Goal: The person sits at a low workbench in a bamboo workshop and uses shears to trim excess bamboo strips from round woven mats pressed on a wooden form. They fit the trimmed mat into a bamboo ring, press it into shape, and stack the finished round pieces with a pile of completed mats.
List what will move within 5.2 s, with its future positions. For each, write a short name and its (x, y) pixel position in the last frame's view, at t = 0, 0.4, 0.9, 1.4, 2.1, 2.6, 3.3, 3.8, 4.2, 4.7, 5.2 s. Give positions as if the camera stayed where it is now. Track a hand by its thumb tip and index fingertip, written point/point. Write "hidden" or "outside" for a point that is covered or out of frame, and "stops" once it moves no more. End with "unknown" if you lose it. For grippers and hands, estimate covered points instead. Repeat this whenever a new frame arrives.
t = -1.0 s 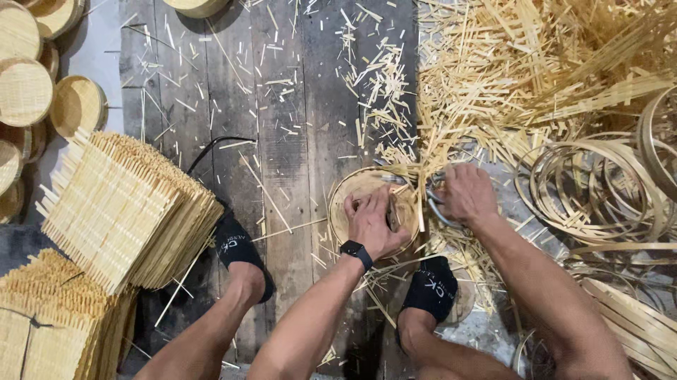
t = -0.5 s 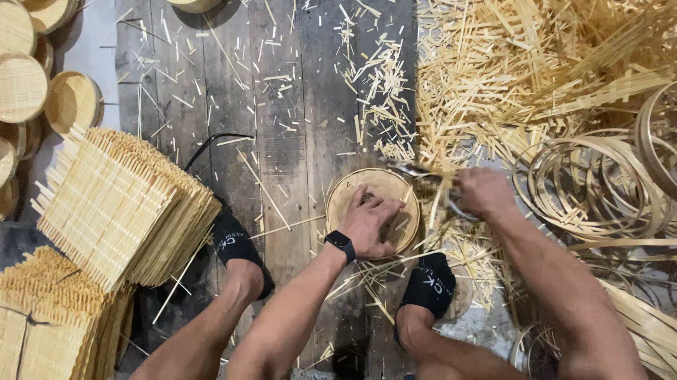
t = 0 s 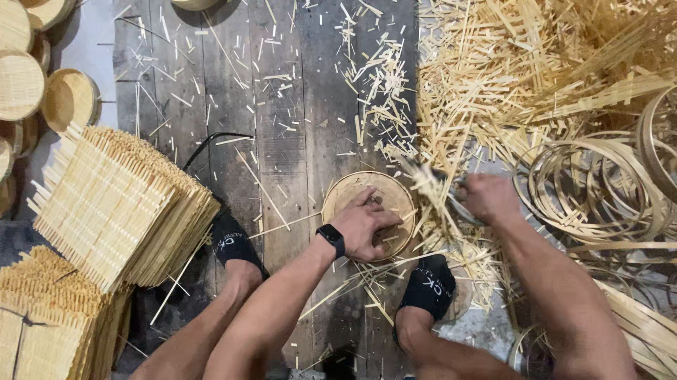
metal shears: (449, 192) (477, 169) (476, 157) stops
round wooden form with handle: (368, 215) (372, 219) (381, 225) (380, 220) (369, 204) (398, 187) (458, 199) (376, 197) stops
round woven bamboo tray: (368, 215) (372, 218) (382, 224) (378, 221) (361, 201) (379, 186) (328, 143) outside stops
square woven bamboo mat: (100, 208) (100, 208) (100, 208) (100, 208) (100, 208) (100, 208) (100, 208) (100, 208) (89, 180) (87, 178) (145, 175)
left hand: (381, 250)/(399, 217) (368, 177)/(361, 171) (376, 178)/(369, 175) (342, 206)/(336, 205) (344, 224)/(345, 217) (380, 188)/(377, 172) (312, 184)/(307, 180) (334, 192)/(319, 179) (150, 212)/(118, 203) (161, 200)/(156, 202) (206, 209)/(172, 187)
right hand: (460, 193)/(472, 196) (451, 204)/(463, 195) (418, 216)/(425, 215) (422, 226)/(426, 226) (410, 227)/(426, 212) (394, 211)/(417, 188) (474, 222)/(476, 197) (413, 203)/(405, 196) (413, 213)/(409, 221) (416, 216)/(410, 226) (421, 218)/(415, 224)

